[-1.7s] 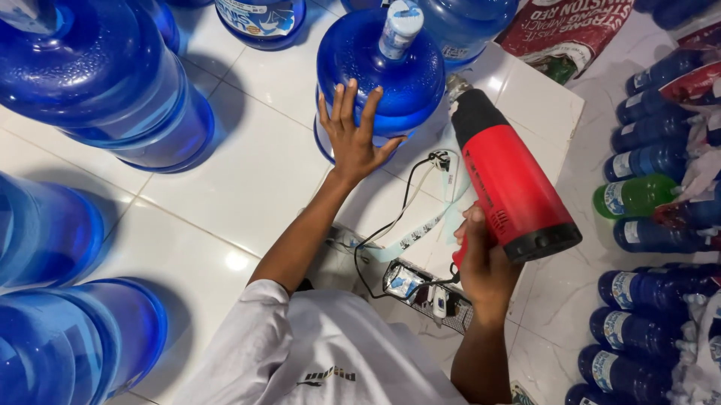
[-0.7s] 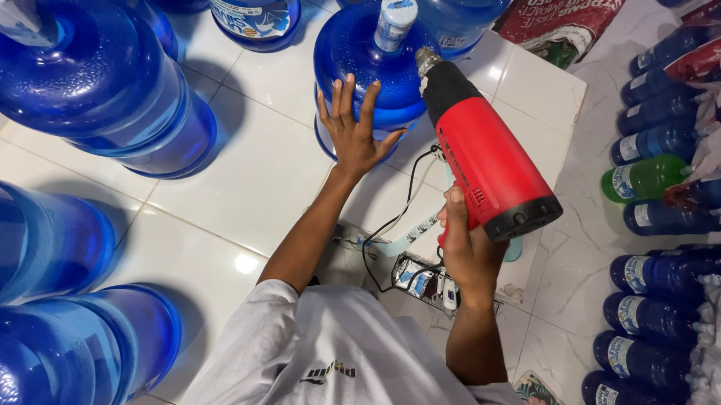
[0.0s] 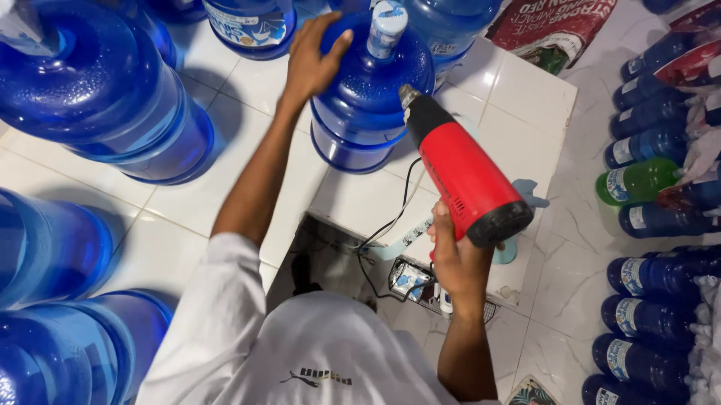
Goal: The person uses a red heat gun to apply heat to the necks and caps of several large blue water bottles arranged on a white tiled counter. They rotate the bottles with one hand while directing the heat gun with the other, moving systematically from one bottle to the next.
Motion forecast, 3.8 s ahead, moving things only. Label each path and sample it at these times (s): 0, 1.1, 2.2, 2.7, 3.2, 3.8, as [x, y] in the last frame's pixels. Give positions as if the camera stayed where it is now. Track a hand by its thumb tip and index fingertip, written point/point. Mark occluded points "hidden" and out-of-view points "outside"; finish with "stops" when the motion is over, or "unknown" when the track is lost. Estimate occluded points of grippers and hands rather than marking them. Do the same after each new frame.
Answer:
red and black heat gun: [464, 171] [477, 195] [466, 185] [483, 209] [493, 253] [475, 261]
large blue water bottle: [368, 90] [344, 117] [368, 107] [364, 113] [357, 114] [339, 159]
left hand: [345, 30]/[339, 11] [346, 165]/[291, 96] [407, 145]/[366, 109] [345, 112]/[323, 67] [350, 59]/[341, 41] [354, 193]/[272, 138]
right hand: [444, 206]/[440, 213] [458, 237]/[452, 236] [440, 215]/[434, 233] [456, 241]/[449, 248] [465, 292]/[448, 299] [459, 302]/[453, 295]

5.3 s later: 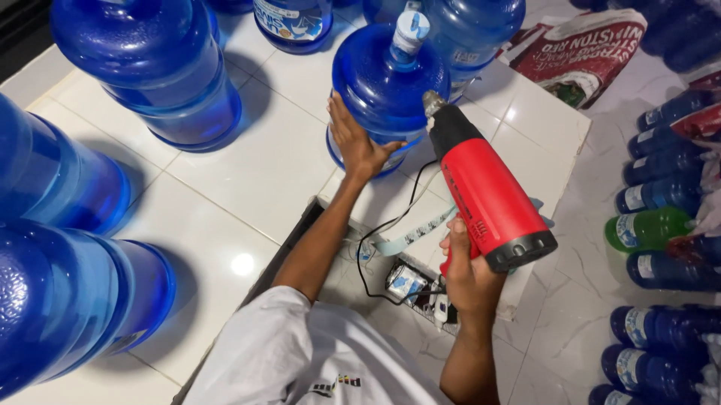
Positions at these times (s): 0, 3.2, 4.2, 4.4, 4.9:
red and black heat gun: [487, 191] [475, 160] [468, 140] [438, 129] [349, 60]
large blue water bottle: [385, 96] [359, 13] stops
right hand: [463, 219]/[453, 228] [463, 191]/[446, 199] [453, 178]/[434, 189] [426, 163]/[415, 175] [343, 95]/[337, 112]

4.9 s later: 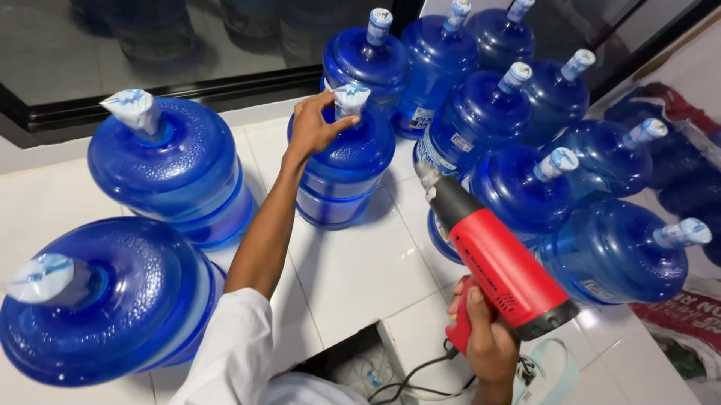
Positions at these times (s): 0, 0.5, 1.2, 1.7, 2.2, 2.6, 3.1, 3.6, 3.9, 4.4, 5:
red and black heat gun: [496, 261] [496, 167] [457, 153] [465, 168] [451, 180] [447, 206] [491, 270] [477, 255] [492, 255] [495, 241] [464, 237]
large blue water bottle: [341, 160] [342, 151] [341, 146] [344, 150] [343, 155] [341, 159] [336, 181] [360, 177] [363, 175] stops
left hand: [357, 118]/[349, 93] [361, 124]/[346, 98] [362, 123]/[348, 102] [359, 128]/[345, 103] [339, 129]/[343, 103] [329, 103]/[330, 88] [335, 223]/[289, 170] [406, 251]/[385, 220] [352, 293]/[337, 257] [337, 267]/[309, 229] [360, 228]/[309, 165]
right hand: [475, 287]/[459, 290] [473, 200]/[466, 208] [440, 186]/[443, 177] [447, 197]/[445, 200] [440, 207]/[437, 211] [437, 236]/[433, 235] [472, 301]/[459, 315] [460, 287]/[448, 296] [473, 284]/[460, 292] [482, 266]/[468, 276] [450, 259]/[450, 281]

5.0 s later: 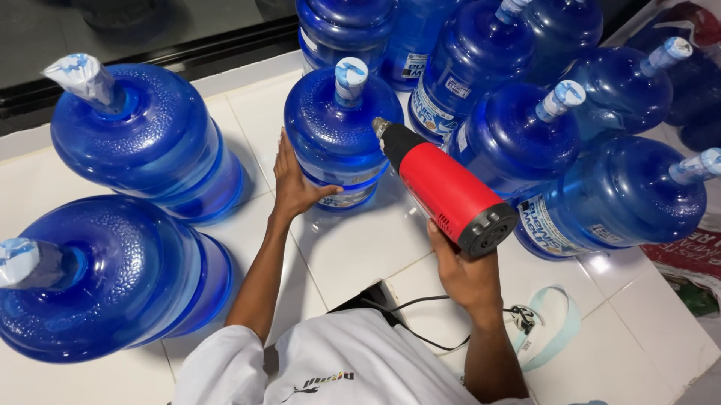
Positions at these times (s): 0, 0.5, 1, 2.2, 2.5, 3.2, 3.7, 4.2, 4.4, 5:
red and black heat gun: [445, 191] [487, 184] [481, 176] [544, 236] [527, 236] [498, 213] [503, 207] [479, 193] [506, 224] [503, 254]
large blue water bottle: [344, 135] [366, 122] [378, 116] [380, 123] [378, 133] [382, 131] [397, 128] [397, 125] [394, 127] [371, 146]
left hand: [344, 192]/[281, 129] [417, 164]/[352, 152] [400, 174]/[369, 139] [389, 64]/[393, 46] [362, 98]/[355, 70] [407, 171]/[364, 115] [426, 164]/[400, 133] [385, 140]/[377, 111] [396, 66]/[398, 51] [337, 161]/[317, 120]
right hand: [430, 217]/[433, 240] [459, 215]/[455, 232] [449, 205]/[439, 224] [509, 259]/[504, 263] [498, 261]/[484, 269] [470, 240]/[460, 252] [478, 232]/[465, 246] [458, 217]/[448, 242] [479, 247]/[471, 259] [479, 282]/[468, 291]

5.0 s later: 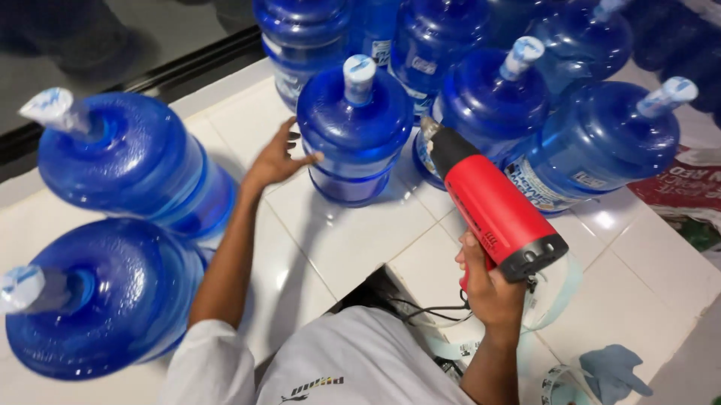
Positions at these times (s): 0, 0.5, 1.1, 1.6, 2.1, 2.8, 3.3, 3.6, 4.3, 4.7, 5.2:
red and black heat gun: [493, 205] [470, 189] [447, 178] [441, 160] [467, 139] [461, 140] [485, 140] [494, 155] [519, 132] [500, 87] [492, 78]
large blue water bottle: [354, 129] [348, 131] [348, 130] [355, 128] [371, 102] [373, 91] [376, 91] [375, 92] [366, 108] [355, 98] [354, 96]
left hand: [324, 150]/[298, 115] [354, 177]/[291, 131] [357, 174]/[291, 131] [369, 172]/[298, 130] [402, 137]/[337, 118] [396, 121]/[333, 75] [348, 66]/[328, 42] [355, 43]/[347, 25] [362, 90]/[310, 79] [336, 66]/[317, 36] [337, 65]/[320, 35]
right hand: [475, 236]/[467, 247] [450, 224]/[445, 244] [434, 208]/[434, 231] [429, 185]/[431, 208] [453, 171]/[448, 194] [449, 167]/[442, 188] [466, 167]/[460, 180] [476, 182]/[469, 190] [501, 154]/[480, 166] [485, 114]/[474, 126] [480, 105]/[469, 120]

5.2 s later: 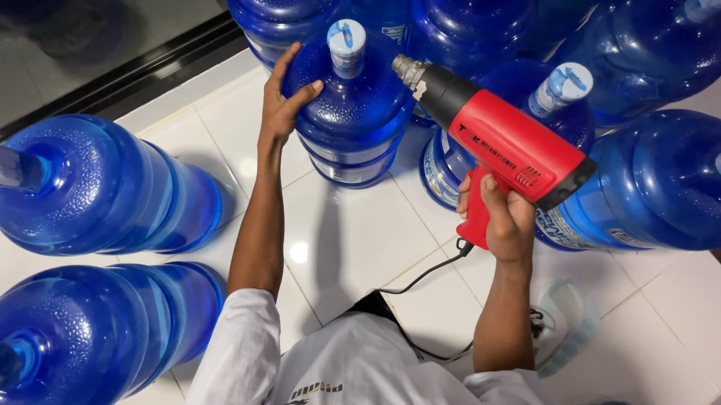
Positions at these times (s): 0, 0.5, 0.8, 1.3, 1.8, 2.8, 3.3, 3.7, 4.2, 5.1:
red and black heat gun: [505, 141] [500, 137] [499, 148] [486, 239] [579, 286] [596, 360] [475, 297] [418, 349] outside outside
large blue water bottle: [349, 107] [348, 108] [347, 107] [351, 105] [370, 102] [364, 112] stops
left hand: [318, 86]/[299, 44] [317, 87]/[299, 44] [317, 86]/[299, 45] [357, 155]/[291, 82] [414, 67]/[339, 12] [319, 257]/[284, 222] outside [18, 383]/outside [50, 341]/outside [55, 346]/[17, 321]
right hand: [483, 179]/[469, 189] [477, 176]/[466, 188] [475, 190]/[465, 205] [470, 265]/[454, 274] [532, 297]/[528, 285] [543, 379]/[529, 338] [489, 358]/[453, 320] [423, 397]/[388, 369] outside outside

